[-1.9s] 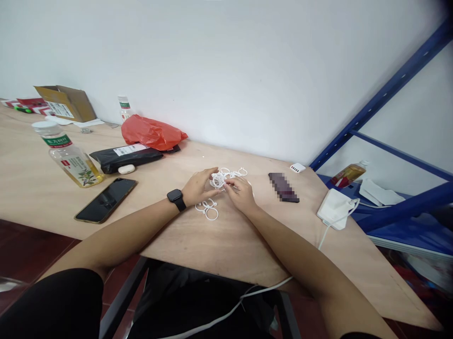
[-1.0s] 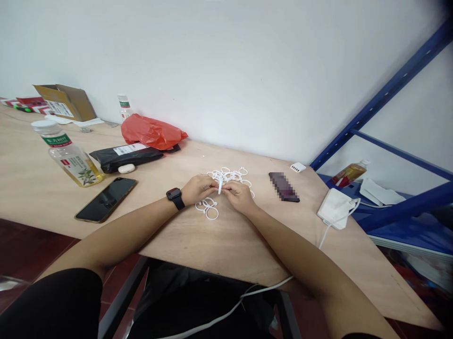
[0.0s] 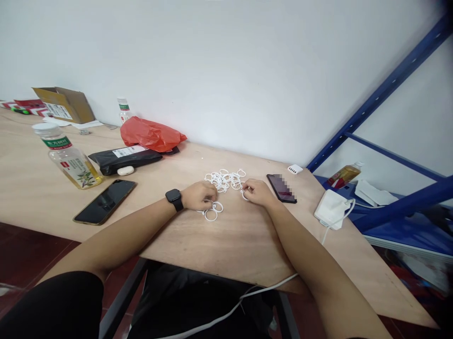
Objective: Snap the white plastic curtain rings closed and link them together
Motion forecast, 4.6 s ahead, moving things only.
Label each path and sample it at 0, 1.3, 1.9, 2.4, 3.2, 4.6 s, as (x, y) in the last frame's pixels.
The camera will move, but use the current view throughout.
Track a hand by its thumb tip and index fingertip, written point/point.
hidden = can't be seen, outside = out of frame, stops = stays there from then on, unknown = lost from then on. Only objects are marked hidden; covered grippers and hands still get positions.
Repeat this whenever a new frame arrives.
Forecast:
white plastic curtain ring: (245, 193) (219, 189) (219, 191) (220, 191) (214, 202) hidden
white plastic curtain ring: hidden hidden hidden (244, 184) (244, 183) (219, 187)
left hand: (212, 203)/(213, 203) (219, 190)/(217, 189) (219, 191)/(217, 191) (219, 190)/(217, 190) (216, 203)/(216, 204) (219, 189)/(220, 187)
right hand: (247, 191)/(242, 190) (222, 190)/(218, 189) (224, 190)/(219, 191) (224, 189)/(219, 190) (244, 183)/(238, 179) (221, 188)/(218, 186)

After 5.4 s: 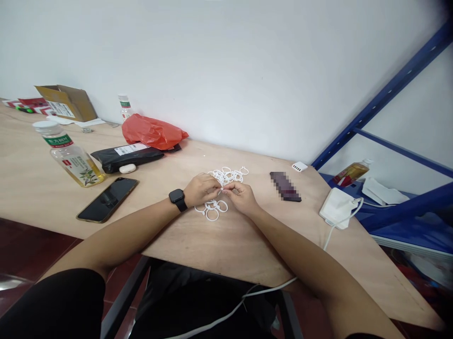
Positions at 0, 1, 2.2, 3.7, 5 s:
white plastic curtain ring: (222, 189) (222, 204) hidden hidden hidden
left hand: (220, 190)/(220, 190) (222, 204)/(222, 202) (221, 194)/(221, 194) (218, 183)/(218, 184) (213, 179)/(211, 182)
right hand: (223, 190)/(222, 189) (240, 183)/(234, 179) (241, 174)/(238, 172) (237, 181)/(231, 179) (236, 180)/(231, 176)

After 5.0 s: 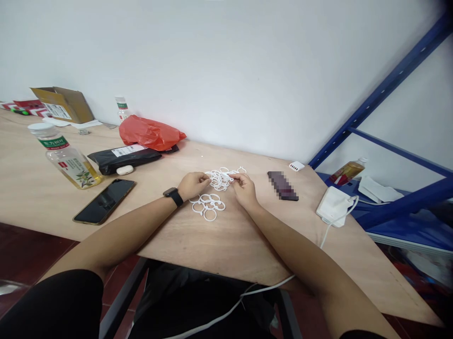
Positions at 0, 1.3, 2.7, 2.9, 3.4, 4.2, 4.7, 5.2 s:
white plastic curtain ring: (211, 178) (220, 185) (220, 183) (220, 184) (220, 188) (194, 198) stops
white plastic curtain ring: hidden hidden hidden hidden hidden (202, 181) (212, 178) (221, 185)
left hand: (211, 179)/(209, 182) (218, 187)/(219, 182) (220, 186)/(219, 186) (220, 185)/(219, 185) (220, 187)/(220, 187) (201, 178)/(198, 176) (212, 178)/(207, 176) (222, 189)/(222, 184)
right hand: (234, 180)/(229, 176) (225, 185)/(222, 180) (222, 186)/(219, 183) (222, 185)/(220, 185) (223, 186)/(220, 187) (224, 192)/(219, 192) (225, 187)/(223, 180) (224, 186)/(220, 181)

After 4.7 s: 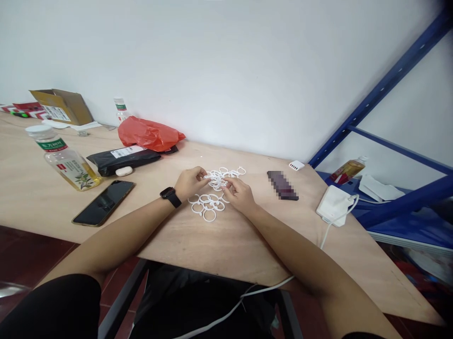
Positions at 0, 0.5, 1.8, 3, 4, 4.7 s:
white plastic curtain ring: (211, 178) (220, 186) (220, 188) (227, 204) stops
white plastic curtain ring: hidden hidden hidden (206, 177) (218, 185) (220, 183)
left hand: (211, 179)/(206, 177) (221, 189)/(221, 185) (219, 187)/(221, 188) (206, 181)/(204, 183) (213, 181)/(218, 180) (221, 186)/(219, 180)
right hand: (224, 187)/(222, 180) (223, 187)/(219, 181) (223, 188)/(219, 189) (223, 191)/(226, 197) (223, 187)/(222, 182) (225, 185)/(220, 185)

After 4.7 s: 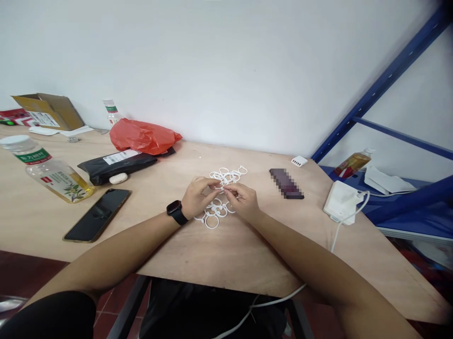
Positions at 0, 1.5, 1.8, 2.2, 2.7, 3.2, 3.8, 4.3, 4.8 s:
white plastic curtain ring: (222, 187) (223, 203) hidden hidden hidden hidden hidden hidden hidden
left hand: (222, 191)/(220, 184) (212, 192)/(214, 187) (211, 190)/(210, 188) (216, 191)/(218, 188) (214, 187)/(214, 182) (219, 187)/(221, 179) (222, 192)/(224, 189) (223, 192)/(221, 193) (214, 185)/(214, 184)
right hand: (226, 189)/(222, 189) (224, 198)/(222, 199) (224, 195)/(222, 196) (223, 191)/(223, 184) (227, 186)/(228, 183) (222, 194)/(219, 188) (224, 192)/(222, 192) stops

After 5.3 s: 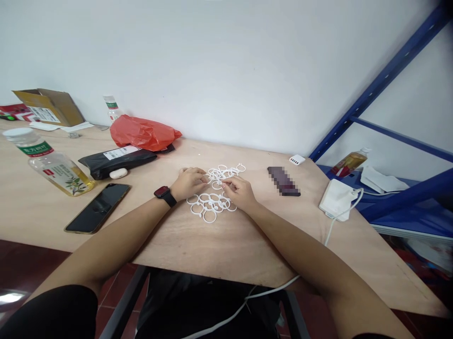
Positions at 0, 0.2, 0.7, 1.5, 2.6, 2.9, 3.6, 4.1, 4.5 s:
white plastic curtain ring: (211, 178) (218, 182) (219, 185) (215, 196) hidden hidden hidden hidden hidden
white plastic curtain ring: hidden hidden hidden (228, 182) (222, 182) (222, 184) (220, 189) (224, 200) (228, 217)
left hand: (208, 184)/(206, 185) (214, 188)/(213, 187) (219, 187)/(220, 186) (213, 189)/(217, 187) (218, 188)/(217, 188) (220, 190)/(218, 189) (219, 187)/(219, 187) (220, 200)/(223, 202) (215, 188)/(216, 188)
right hand: (223, 185)/(221, 183) (224, 183)/(221, 178) (221, 188)/(217, 187) (230, 187)/(229, 189) (224, 185)/(223, 183) (224, 185)/(222, 183) (222, 187)/(218, 188) (225, 186)/(222, 185) (224, 192)/(224, 192)

